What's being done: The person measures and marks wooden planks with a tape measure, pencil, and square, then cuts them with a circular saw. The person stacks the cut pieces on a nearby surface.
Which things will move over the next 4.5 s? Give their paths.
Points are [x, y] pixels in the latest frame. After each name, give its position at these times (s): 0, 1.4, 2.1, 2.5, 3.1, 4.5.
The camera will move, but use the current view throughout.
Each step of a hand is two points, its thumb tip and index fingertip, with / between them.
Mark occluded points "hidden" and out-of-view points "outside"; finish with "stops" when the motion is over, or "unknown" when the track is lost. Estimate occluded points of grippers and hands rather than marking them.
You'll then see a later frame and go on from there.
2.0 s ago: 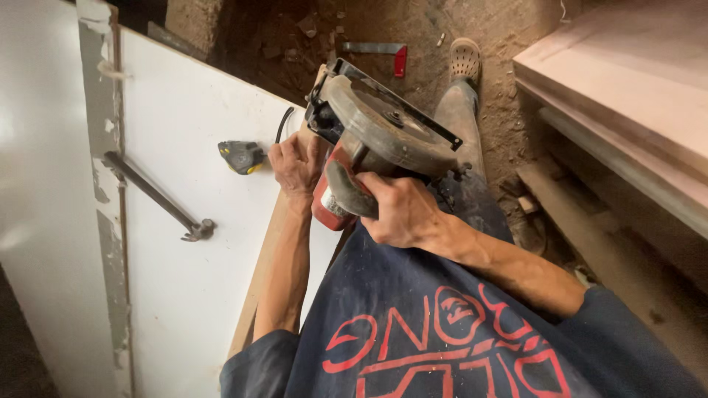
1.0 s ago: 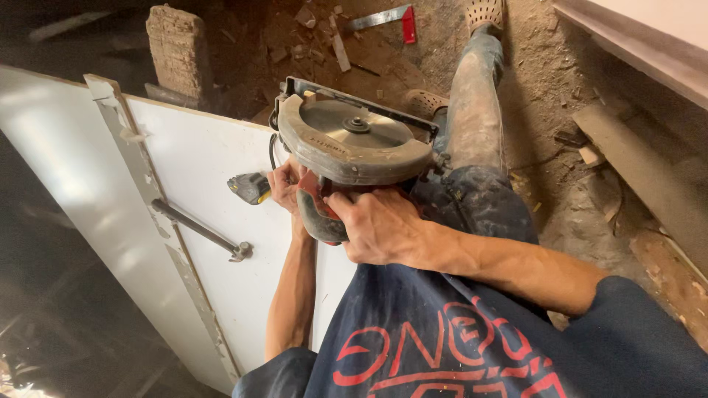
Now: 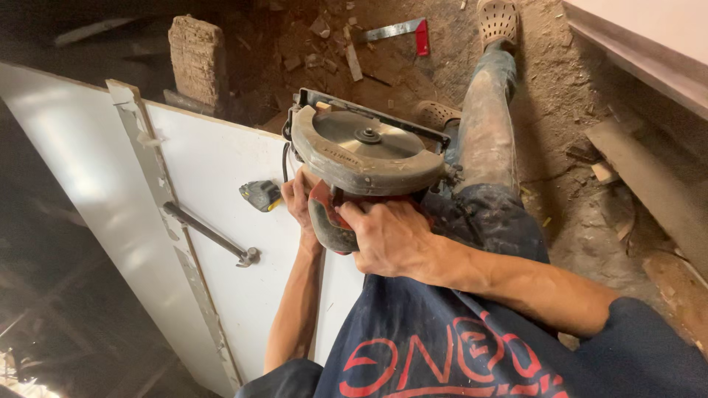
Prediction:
red and grey circular saw: [361, 157] [352, 150] [344, 146] [338, 146] [338, 143] [316, 120]
left hand: [329, 187]/[304, 170] [330, 187]/[322, 175] [329, 186]/[319, 171] [330, 187]/[315, 168] [325, 193]/[313, 180] [330, 189]/[300, 181]
right hand: [359, 247]/[344, 212] [352, 241]/[335, 208] [343, 237]/[328, 204] [339, 232]/[325, 203] [339, 230]/[324, 201] [362, 179]/[343, 137]

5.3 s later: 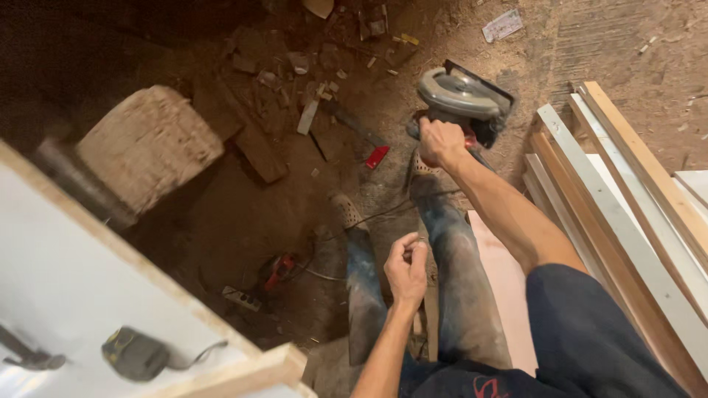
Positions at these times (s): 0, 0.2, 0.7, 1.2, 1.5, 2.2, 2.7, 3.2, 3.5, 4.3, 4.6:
red and grey circular saw: [462, 102] [439, 73] [413, 91] [419, 95] stops
pale plywood strip: [227, 379] [227, 379] [227, 379] [227, 379] [168, 356] [70, 344] [421, 347] outside outside outside outside
left hand: [421, 244]/[415, 234] [411, 231]/[405, 224] [416, 238]/[415, 233] [436, 362]/[428, 349] outside outside outside [449, 383]/[471, 352] [399, 348]/[402, 313] outside outside
right hand: [430, 141]/[429, 127] [414, 110]/[412, 103] [405, 154]/[403, 147] [344, 235]/[340, 228] [270, 348]/[275, 325] outside/[350, 382] unknown

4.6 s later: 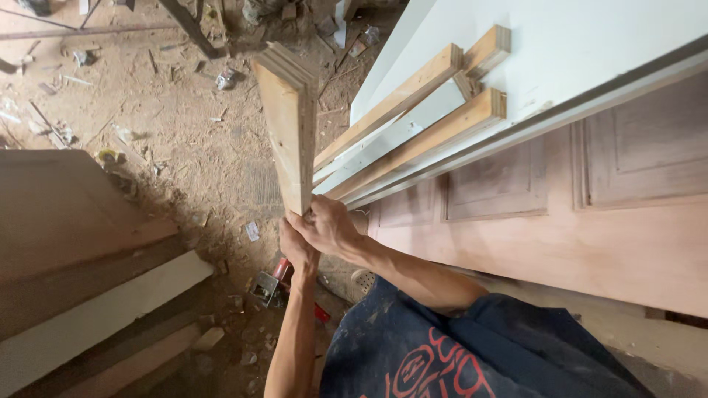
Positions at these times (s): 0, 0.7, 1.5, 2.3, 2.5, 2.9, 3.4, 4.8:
pale plywood strip: [291, 144] [466, 189] [360, 201] [320, 216] [320, 198] [246, 226] [249, 219] [437, 81]
white-painted plywood strip: [398, 133] [410, 126] [286, 237] [288, 230] [293, 203] [231, 229] [235, 225] [419, 79]
left hand: [299, 215]/[296, 218] [384, 162]/[368, 128] [301, 240]/[297, 227] [341, 250]/[303, 215] [330, 235]/[296, 213] [282, 225]/[249, 210] [286, 230]/[264, 220] [288, 253]/[280, 248]
right hand: [292, 214]/[295, 213] [440, 201]/[442, 202] [347, 230]/[348, 228] [323, 250]/[315, 243] [320, 250]/[312, 236] [341, 186]/[329, 159] [333, 210]/[339, 211] [357, 102]/[375, 119]

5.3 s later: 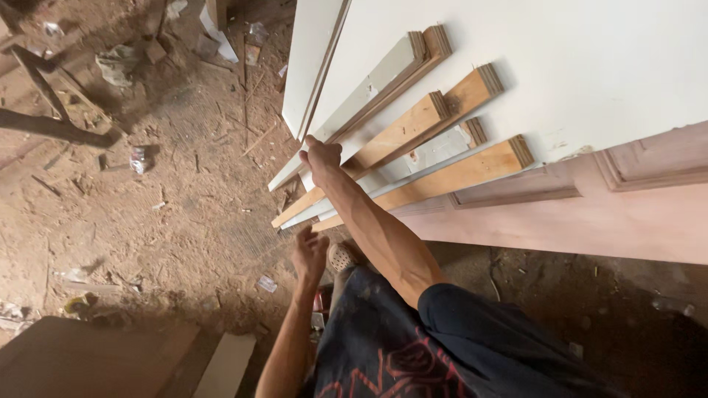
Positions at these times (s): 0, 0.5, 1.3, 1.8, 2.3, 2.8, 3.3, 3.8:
pair of plywood strips, one plain and one white: [387, 144] [388, 151] [392, 159] [358, 174] [353, 125] [367, 132] [352, 161] [352, 161]
left hand: [324, 239]/[309, 228] [387, 190]/[366, 145] [385, 180]/[374, 160] [352, 197]/[340, 181] [345, 159]/[334, 140] [371, 150]/[345, 117] [340, 288]/[331, 292] [466, 357]/[466, 355]
right hand: [307, 139]/[318, 144] [418, 221]/[435, 209] [413, 215]/[431, 203] [361, 226]/[372, 202] [368, 220]/[374, 209] [391, 223]/[392, 220] [380, 261]/[380, 256] [442, 287]/[441, 286]

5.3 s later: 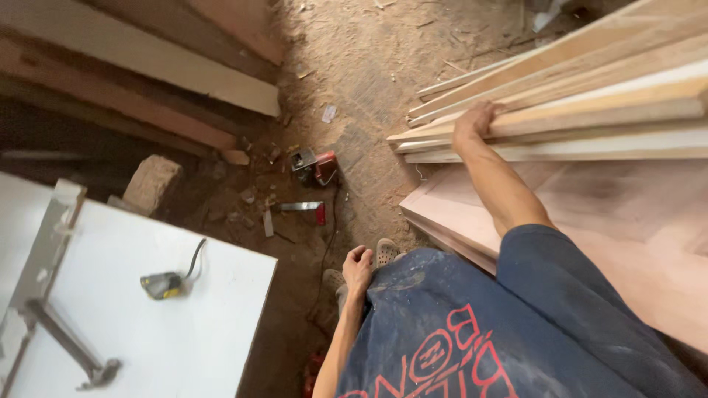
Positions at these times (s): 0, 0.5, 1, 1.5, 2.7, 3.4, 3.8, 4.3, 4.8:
orange-tan wooden strip: [542, 116] [273, 155] [100, 370] outside outside outside stops
black and yellow tape measure: [163, 285] [163, 285] [163, 285] [163, 285] [163, 285] [200, 299] [232, 302] [246, 253] [253, 237]
left hand: [369, 249]/[364, 246] [340, 191]/[301, 184] [144, 318]/[171, 299] outside [216, 307]/[223, 307] [207, 321]/[220, 313] [232, 310]/[245, 307] outside outside
right hand: [478, 136]/[483, 121] [312, 157]/[317, 158] [234, 301]/[189, 272] [261, 303]/[253, 286] [205, 276]/[197, 266] [185, 298]/[182, 304] [235, 311]/[214, 307] [243, 269]/[248, 264] [247, 251]/[252, 244]

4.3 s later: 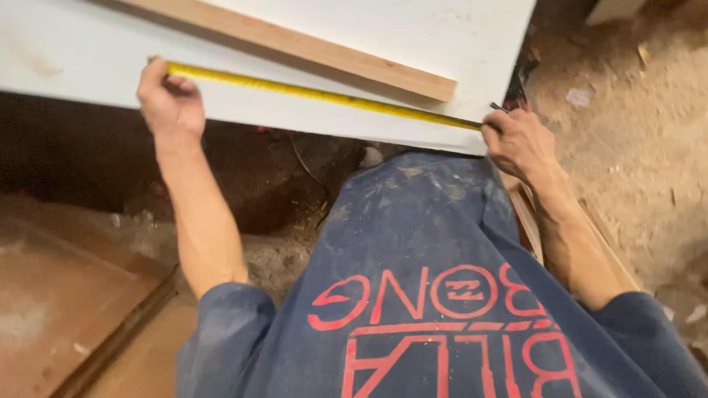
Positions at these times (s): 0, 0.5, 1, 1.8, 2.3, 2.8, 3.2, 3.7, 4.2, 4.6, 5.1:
orange-tan wooden strip: [293, 44] [293, 44] [293, 44] [293, 44] [202, 20] [248, 33] [259, 39] stops
black and yellow tape measure: [507, 124] [530, 131] [494, 130] [435, 101] [436, 95] [475, 94] [492, 99] [493, 99] [500, 92] stops
left hand: [161, 56]/[160, 60] [161, 20]/[181, 28] [207, 19]/[226, 36] [299, 47]/[310, 66] [348, 81]/[324, 59] [367, 72]/[379, 55] [365, 78]/[378, 56] [366, 75]/[378, 56] [364, 76]/[379, 54] [366, 83]/[378, 56] [367, 85]/[378, 56]
right hand: [486, 126]/[485, 122] [511, 127]/[512, 123] [472, 126]/[476, 119] [418, 98]/[421, 98] [418, 87]/[423, 86] [452, 85]/[459, 86] [472, 91]/[476, 90] [473, 90]/[476, 87] stops

